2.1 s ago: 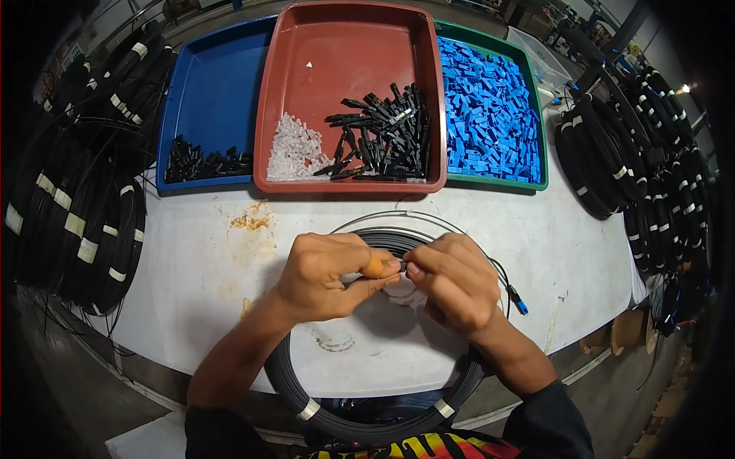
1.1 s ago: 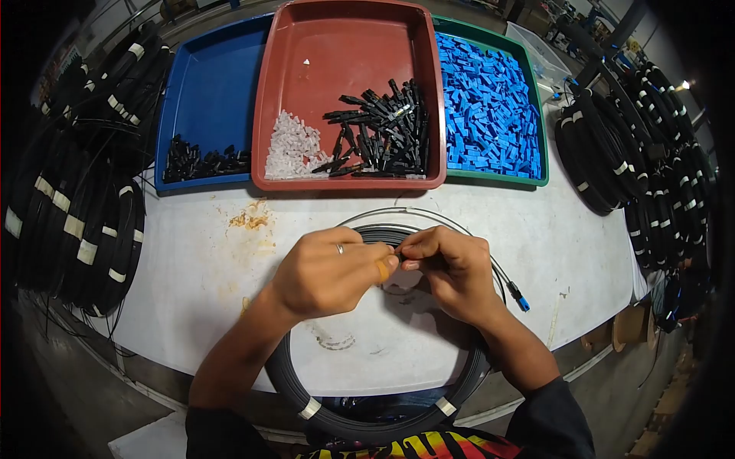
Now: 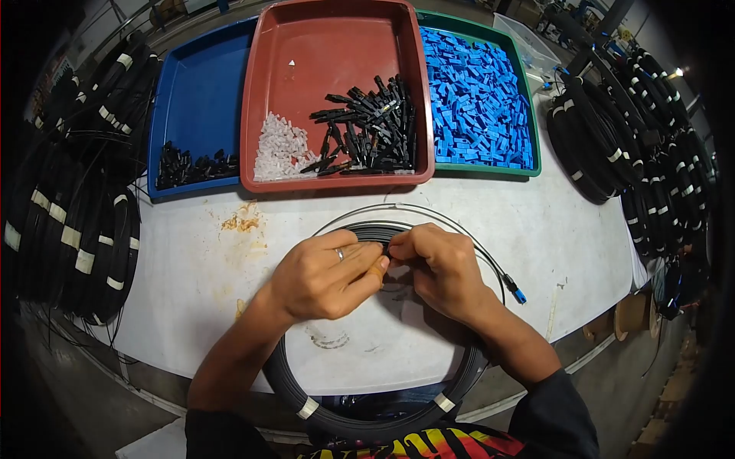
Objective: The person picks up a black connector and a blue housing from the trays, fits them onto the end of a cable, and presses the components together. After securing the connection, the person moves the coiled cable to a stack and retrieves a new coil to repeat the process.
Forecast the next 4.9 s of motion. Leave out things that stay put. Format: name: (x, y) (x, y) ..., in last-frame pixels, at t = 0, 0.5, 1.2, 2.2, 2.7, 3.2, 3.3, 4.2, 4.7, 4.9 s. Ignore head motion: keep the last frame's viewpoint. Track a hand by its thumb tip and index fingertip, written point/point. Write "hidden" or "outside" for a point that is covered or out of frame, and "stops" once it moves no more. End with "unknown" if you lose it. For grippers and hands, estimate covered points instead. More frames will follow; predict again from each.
left hand: (373, 263)/(373, 262) (377, 264)/(373, 253) (374, 263)/(372, 268) (368, 266)/(371, 267) (379, 264)/(375, 260) (371, 264)/(367, 268) (372, 264)/(371, 262) (373, 273)/(367, 279) (372, 264)/(367, 263) (382, 273)/(373, 268)

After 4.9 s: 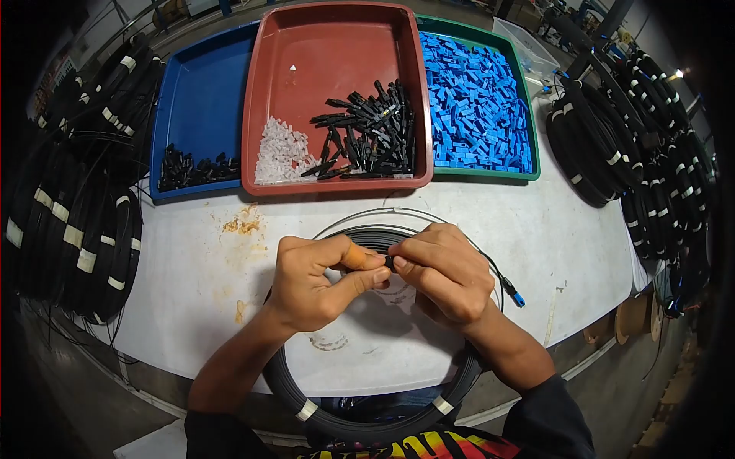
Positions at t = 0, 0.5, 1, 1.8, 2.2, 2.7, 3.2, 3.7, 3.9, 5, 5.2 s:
black cable coil with blue connectors: (373, 335) (372, 337) (374, 337) (370, 338) (374, 335) (369, 339) (367, 339) (349, 353) (290, 362) (364, 361) (369, 348)
left hand: (379, 276)/(370, 270) (375, 269)/(359, 280) (380, 274)/(373, 265) (368, 271)/(363, 273) (377, 265)/(371, 268) (362, 255)/(363, 247) (237, 364)/(228, 357) (322, 452)/(282, 414) (283, 458)/(220, 426) (352, 431)/outside (373, 421)/(389, 436)
right hand: (400, 270)/(405, 262) (412, 272)/(405, 266) (398, 268)/(405, 261) (406, 262)/(399, 258) (414, 266)/(404, 258) (399, 257)/(396, 225) (394, 271)/(398, 206) (402, 263)/(388, 222) (382, 247)/(373, 184) (454, 266)/(426, 239) (475, 268)/(449, 252)

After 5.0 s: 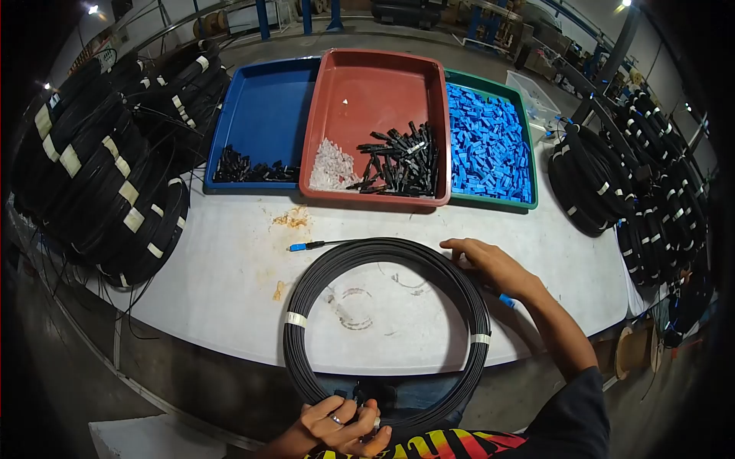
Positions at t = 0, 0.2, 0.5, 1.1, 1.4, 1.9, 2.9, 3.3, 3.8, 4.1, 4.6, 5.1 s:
black cable coil with blue connectors: (387, 336) (391, 329) (392, 327) (394, 327) (395, 326) (397, 326) (625, 171) (605, 168) (600, 170) stops
left hand: (368, 404)/(395, 424) (386, 399)/(402, 409) (371, 360)/(383, 354) (316, 252)/(320, 234) (314, 270)/(319, 257) (330, 312)/(318, 265) (590, 125)/(582, 96) (577, 132)/(575, 113) (576, 132)/(574, 114) (576, 133)/(573, 115) (578, 132)/(574, 113) (583, 135)/(567, 121)
right hand: (464, 269)/(442, 245) (480, 272)/(460, 257) (478, 271)/(466, 259) (498, 283)/(483, 265) (487, 303)/(481, 279) (462, 324)/(489, 289) (657, 198)/(661, 184) (638, 182)/(641, 175) (632, 185)/(635, 178) (631, 185)/(634, 179) (631, 184)/(638, 176) (629, 195)/(631, 195)

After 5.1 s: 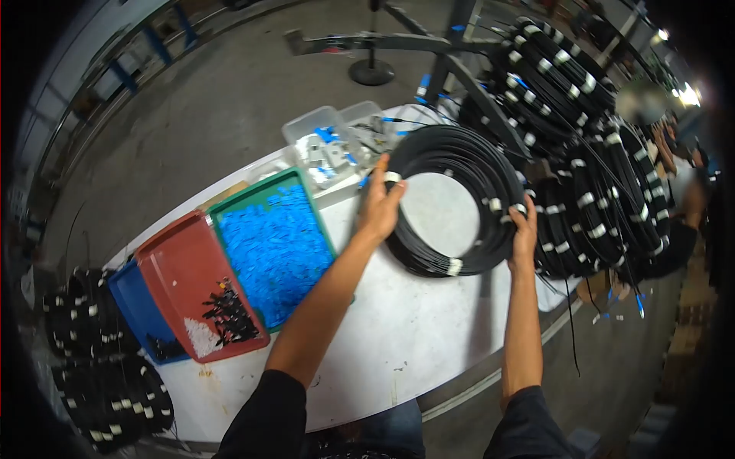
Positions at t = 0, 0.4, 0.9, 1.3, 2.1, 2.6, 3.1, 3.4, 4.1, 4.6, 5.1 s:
black cable coil with bare ends: (88, 301) (88, 301) (88, 301) (87, 307) (107, 307) (280, 416) (299, 423) (292, 421) stops
left hand: (404, 181)/(385, 154) (319, 273)/(314, 240) (113, 367)/(104, 361) (89, 333)/(93, 346) (123, 382)/(113, 384) (267, 442)/(230, 439) (268, 441)/(247, 435) (261, 435)/(240, 424) (246, 397)/(225, 383) (235, 392)/(223, 380) (257, 398)/(243, 382)
right hand: (511, 209)/(520, 194) (529, 253)/(537, 245) (156, 358)/(153, 339) (84, 297)/(99, 264) (109, 302)/(100, 250) (319, 418)/(313, 380) (338, 424)/(340, 395) (331, 416)/(342, 389) (305, 362)/(305, 340) (304, 356)/(306, 351) (286, 361)/(288, 354)

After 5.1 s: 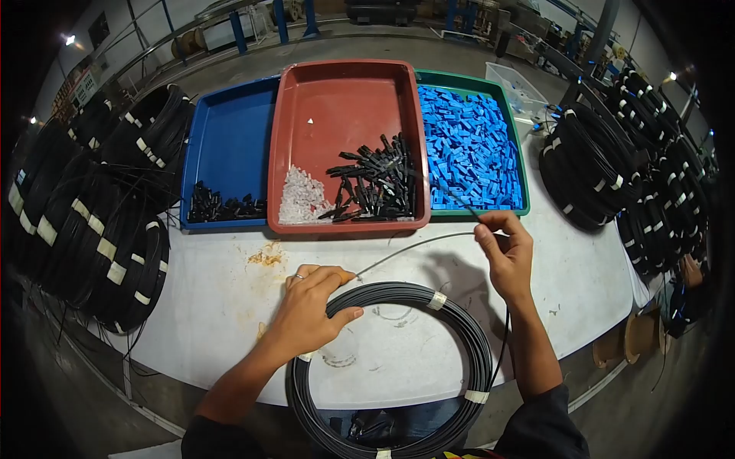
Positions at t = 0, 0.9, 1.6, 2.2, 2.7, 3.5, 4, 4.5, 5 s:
black cable coil with bare ends: (390, 371) (343, 353) (328, 334) (328, 334) (331, 334) (359, 355) (352, 340) (344, 351) (343, 347)
small black connector boot: hidden hidden hidden hidden (203, 195) (367, 219) (348, 240) (357, 249) hidden
left hand: (358, 312)/(350, 275) (350, 289)/(357, 259) (210, 230)/(208, 220) (202, 195)/(208, 185) (205, 197)/(203, 192) (357, 228)/(355, 214) (355, 247)/(350, 232) (355, 256)/(349, 246) (205, 204)/(202, 196)
right hand: (475, 228)/(477, 222) (365, 231)/(372, 230) (367, 250)/(379, 250) (364, 255)/(376, 254) (366, 253)/(375, 251) (405, 232)/(409, 232) (388, 245)/(397, 248) (388, 248)/(394, 249) (385, 253)/(393, 249)

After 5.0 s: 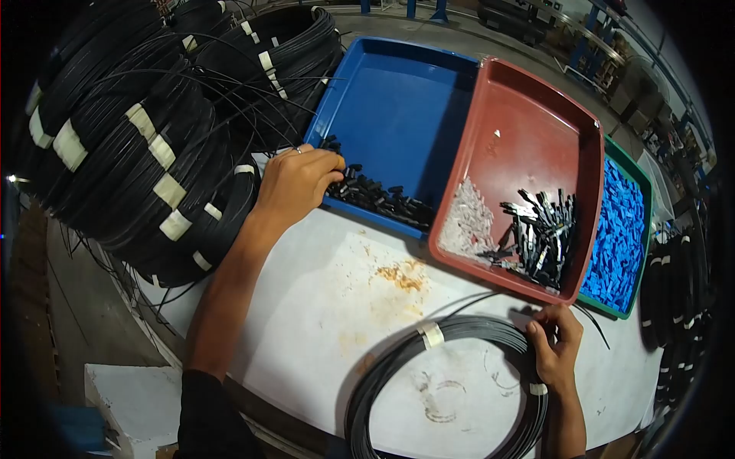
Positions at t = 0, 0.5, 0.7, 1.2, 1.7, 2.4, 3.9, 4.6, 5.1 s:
black cable coil with bare ends: (447, 402) (443, 392) (443, 392) (447, 395) (454, 410) (490, 429) (498, 420) (494, 425) (500, 424)
small black connector boot: hidden hidden (329, 161) (338, 154) (520, 265) (533, 299) (544, 335) (544, 338) (538, 339)
left hand: (339, 176)/(339, 164) (323, 164)/(324, 155) (335, 165)/(331, 156) (342, 156)/(341, 147) (516, 265)/(519, 256) (526, 303)/(533, 293) (532, 334)/(540, 327) (533, 340)/(534, 338) (531, 342)/(534, 339)
right hand: (531, 324)/(539, 323) (528, 327)/(540, 326) (528, 328)/(541, 325) (532, 326)/(538, 325) (572, 310)/(576, 307) (561, 325)/(569, 323) (545, 336)/(554, 333) (541, 345)/(551, 337) (538, 348)/(544, 339)

